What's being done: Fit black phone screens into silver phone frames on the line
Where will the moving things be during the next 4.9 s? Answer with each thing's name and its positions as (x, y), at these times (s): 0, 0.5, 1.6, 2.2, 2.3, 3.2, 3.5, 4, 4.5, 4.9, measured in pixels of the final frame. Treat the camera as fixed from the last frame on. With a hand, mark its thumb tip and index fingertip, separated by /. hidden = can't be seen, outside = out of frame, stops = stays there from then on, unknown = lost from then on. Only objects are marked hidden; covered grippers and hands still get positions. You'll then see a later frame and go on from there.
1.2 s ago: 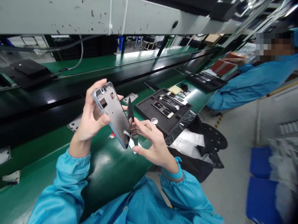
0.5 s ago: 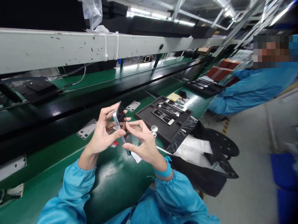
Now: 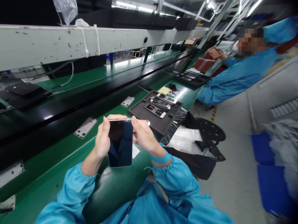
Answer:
silver phone frame: (120, 143) (113, 130) (107, 124) (117, 104) (118, 103) hidden hidden hidden hidden hidden
black phone screen: (120, 143) (113, 129) (110, 123) (121, 103) (121, 101) (131, 98) stops
silver phone frame: (128, 101) (128, 101) (128, 101) (128, 101) (128, 101) (128, 101) (155, 78) (99, 127) (97, 152) (109, 160)
black phone screen: (156, 111) (156, 111) (156, 111) (156, 111) (156, 111) (154, 111) (154, 111) (156, 110) (167, 102) (114, 129)
left hand: (106, 115)/(124, 119) (91, 106)/(107, 106) (76, 103)/(95, 100) (104, 91)/(113, 93) (112, 89)/(113, 91) (143, 99)/(136, 91) (142, 92)/(137, 87) (86, 108)/(90, 103) (73, 129)/(88, 117) (89, 143)/(116, 132)
right hand: (133, 115)/(128, 134) (124, 127)/(115, 136) (121, 136)/(118, 150) (152, 115)/(152, 110) (155, 112)/(156, 107) (158, 117)/(161, 110) (158, 117)/(162, 110) (157, 116)/(162, 111) (171, 100)/(168, 109) (126, 134)/(129, 143)

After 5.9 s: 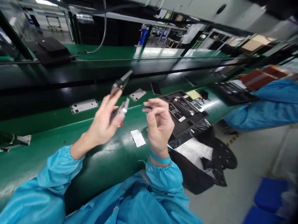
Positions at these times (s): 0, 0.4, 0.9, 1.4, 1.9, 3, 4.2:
silver phone frame: (122, 111) (98, 108) (113, 130) (113, 138) (107, 118) (108, 121) (131, 142)
black phone screen: (121, 84) (93, 73) (129, 105) (157, 122) (138, 121) (120, 115) (127, 142)
left hand: (123, 114)/(123, 94) (86, 86)/(102, 76) (98, 95)/(130, 101) (94, 96)/(131, 97) (89, 89)/(106, 80) (116, 118)/(114, 97) (116, 111)/(132, 118)
right hand: (142, 112)/(141, 117) (118, 124)/(120, 126) (146, 118)/(121, 119) (165, 130)/(135, 128) (139, 148)/(140, 124) (119, 141)/(121, 113) (139, 114)/(133, 133)

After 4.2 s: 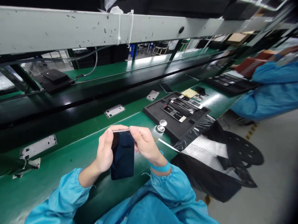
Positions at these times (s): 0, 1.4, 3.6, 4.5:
silver phone frame: (122, 154) (96, 131) hidden hidden
black phone screen: (122, 154) (96, 131) hidden hidden
silver phone frame: (153, 95) (153, 95) (153, 95) (159, 84)
left hand: (110, 128)/(127, 130) (67, 112)/(80, 108) (166, 79)/(161, 76) (181, 83)/(172, 77)
right hand: (129, 126)/(131, 144) (114, 145)/(113, 162) (220, 108)/(204, 108) (175, 116)/(179, 109)

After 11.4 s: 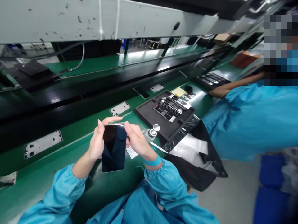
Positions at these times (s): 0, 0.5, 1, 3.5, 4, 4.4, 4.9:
silver phone frame: (114, 147) (108, 135) (105, 133) hidden hidden hidden hidden
black phone screen: (114, 147) (111, 136) (108, 135) (125, 97) stops
silver phone frame: (156, 88) (156, 88) (156, 88) (167, 72) (136, 147) (115, 139) (125, 125)
black phone screen: (164, 113) (164, 113) (164, 113) (170, 112) (163, 122) (130, 113) (127, 106)
left hand: (100, 118)/(122, 120) (88, 108)/(105, 111) (70, 109)/(94, 106) (152, 60)/(152, 64) (127, 111)/(152, 114) (107, 109)/(132, 110) (126, 130)/(133, 110)
right hand: (125, 121)/(120, 136) (124, 139)/(121, 151) (112, 152)/(118, 164) (169, 114)/(172, 118) (167, 122)/(156, 122) (141, 113)/(138, 104) (140, 103)/(139, 100)

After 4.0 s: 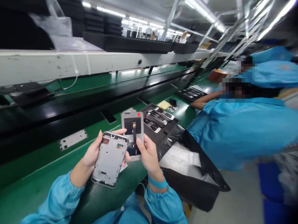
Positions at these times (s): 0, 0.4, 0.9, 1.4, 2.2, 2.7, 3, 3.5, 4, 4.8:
silver phone frame: (110, 159) (92, 153) (105, 139) (94, 133) (75, 141) (61, 139) (60, 139) (73, 143) (88, 152) (76, 139)
black phone screen: (133, 135) (106, 129) (104, 123) (98, 119) (100, 128) (95, 144) (92, 147) (82, 139) (89, 152) (80, 139)
left hand: (101, 128)/(126, 128) (87, 126)/(112, 126) (103, 144)/(112, 125) (88, 131)/(102, 121) (69, 119)/(91, 114) (55, 117)/(73, 111) (54, 119)/(69, 112) (72, 133)/(78, 122) (75, 125)/(97, 128) (56, 116)/(73, 116)
right hand: (138, 135)/(133, 135) (114, 128)/(115, 120) (114, 120)/(116, 117) (113, 123)/(113, 126) (109, 128)/(101, 132) (105, 162)/(102, 138) (103, 165)/(99, 142) (85, 158)/(87, 132) (102, 129)/(96, 138) (97, 149)/(103, 165)

